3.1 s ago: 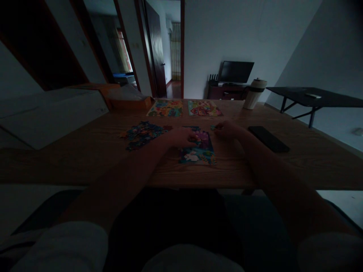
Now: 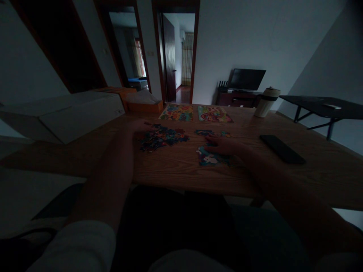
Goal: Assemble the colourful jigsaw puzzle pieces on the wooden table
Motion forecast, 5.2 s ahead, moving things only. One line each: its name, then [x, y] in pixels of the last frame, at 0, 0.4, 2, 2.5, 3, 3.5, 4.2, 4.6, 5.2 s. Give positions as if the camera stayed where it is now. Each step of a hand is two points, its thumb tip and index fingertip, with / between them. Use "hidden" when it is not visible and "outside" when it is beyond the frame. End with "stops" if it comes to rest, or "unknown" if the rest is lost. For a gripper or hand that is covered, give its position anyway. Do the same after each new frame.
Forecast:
blue and purple jigsaw piece: hidden hidden hidden [156, 127] [161, 123] [195, 129] [202, 134] stops
left hand: [157, 131]/[153, 128] [154, 133]/[152, 127] [163, 124]/[160, 123] [163, 131]/[162, 131] [169, 122]/[167, 125] [200, 132]/[196, 136] [202, 141]/[206, 140] [204, 142]/[205, 140] [195, 130]/[197, 127]
right hand: [204, 149]/[204, 137] [205, 149]/[204, 137] [205, 149]/[202, 141] [205, 149]/[202, 140] [206, 149]/[201, 139] [219, 134]/[218, 131] [217, 136]/[216, 135] [217, 137]/[216, 137] [222, 137]/[220, 135]

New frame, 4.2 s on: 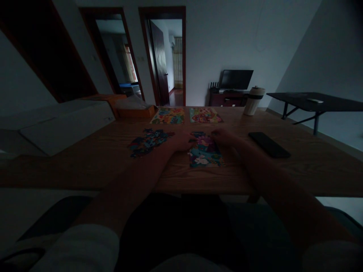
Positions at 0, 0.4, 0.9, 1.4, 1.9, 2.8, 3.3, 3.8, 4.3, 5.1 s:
orange and green jigsaw piece: hidden hidden [217, 133] [218, 129] [195, 131] [195, 134] [193, 136] [176, 147] [157, 158] [157, 158]
left hand: [194, 143]/[198, 142] [196, 143]/[197, 142] [186, 132]/[188, 130] unknown
right hand: [209, 137]/[208, 136] [209, 138]/[208, 138] [213, 137]/[212, 135] [213, 134]/[213, 126] [200, 138]/[196, 130] [200, 140]/[199, 142] [200, 137]/[201, 141] [210, 138]/[209, 137] [207, 141]/[207, 142] [206, 141]/[208, 140]

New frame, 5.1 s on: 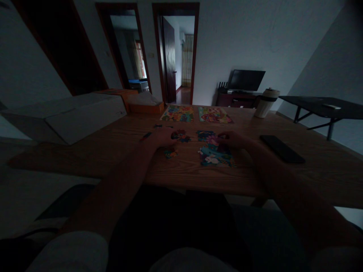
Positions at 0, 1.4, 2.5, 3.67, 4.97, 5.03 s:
teal jigsaw edge piece: hidden hidden [174, 129] [198, 156] stops
left hand: [177, 141]/[178, 137] [166, 135]/[163, 129] [182, 139]/[181, 131] [199, 162]/[207, 159] [166, 140]/[166, 131] [164, 138]/[166, 131]
right hand: [215, 140]/[216, 140] [207, 141]/[207, 134] [214, 134]/[212, 132] [212, 137]/[212, 140] [213, 141]/[213, 143] [213, 141]/[213, 143]

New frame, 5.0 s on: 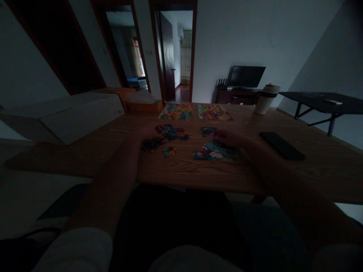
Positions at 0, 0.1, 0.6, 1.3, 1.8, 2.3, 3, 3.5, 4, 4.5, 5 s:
dark teal patterned jigsaw piece: hidden hidden hidden hidden hidden [171, 136] [167, 122] [212, 122] [224, 128] stops
left hand: [165, 138]/[165, 129] [163, 137]/[165, 130] [165, 137]/[162, 133] [170, 143]/[169, 135] [174, 141]/[170, 140] [176, 146]/[178, 137] [172, 129]/[172, 116] [200, 126]/[202, 124] [190, 130]/[193, 126] stops
right hand: [213, 138]/[212, 141] [213, 138]/[213, 141] [213, 138]/[213, 141] [213, 137]/[213, 140] [231, 116]/[225, 123] [221, 126]/[220, 131] [214, 127]/[211, 128] [216, 125]/[212, 121] [222, 129]/[221, 126] [226, 131]/[219, 129] [223, 135]/[217, 133]

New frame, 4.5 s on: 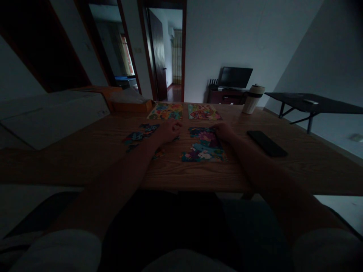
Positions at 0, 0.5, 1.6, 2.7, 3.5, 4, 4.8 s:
dark teal patterned jigsaw piece: [213, 129] [212, 130] [214, 129] [213, 130] [195, 135] [195, 141] [197, 142]
left hand: [179, 130]/[182, 128] [180, 131]/[182, 129] [179, 131]/[181, 129] [180, 131]/[182, 129] [188, 141]/[192, 140] [192, 141]/[193, 141] [193, 143]/[196, 143]
right hand: [215, 131]/[209, 129] [213, 135]/[207, 133] [211, 130]/[211, 131] [210, 133]/[207, 131] [199, 139]/[194, 137] [199, 142]/[193, 141] [201, 143]/[197, 142]

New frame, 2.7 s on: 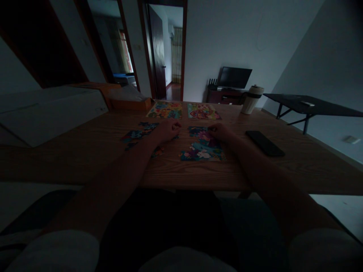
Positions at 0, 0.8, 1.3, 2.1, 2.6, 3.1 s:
dark teal patterned jigsaw piece: [212, 129] [194, 134] [194, 140] stops
left hand: [179, 130]/[181, 128] [187, 140]/[191, 140] [191, 140]/[192, 140] [192, 142]/[195, 142] stops
right hand: [209, 132]/[206, 131] [198, 138]/[193, 136] [198, 142]/[192, 140] [200, 142]/[196, 141] stops

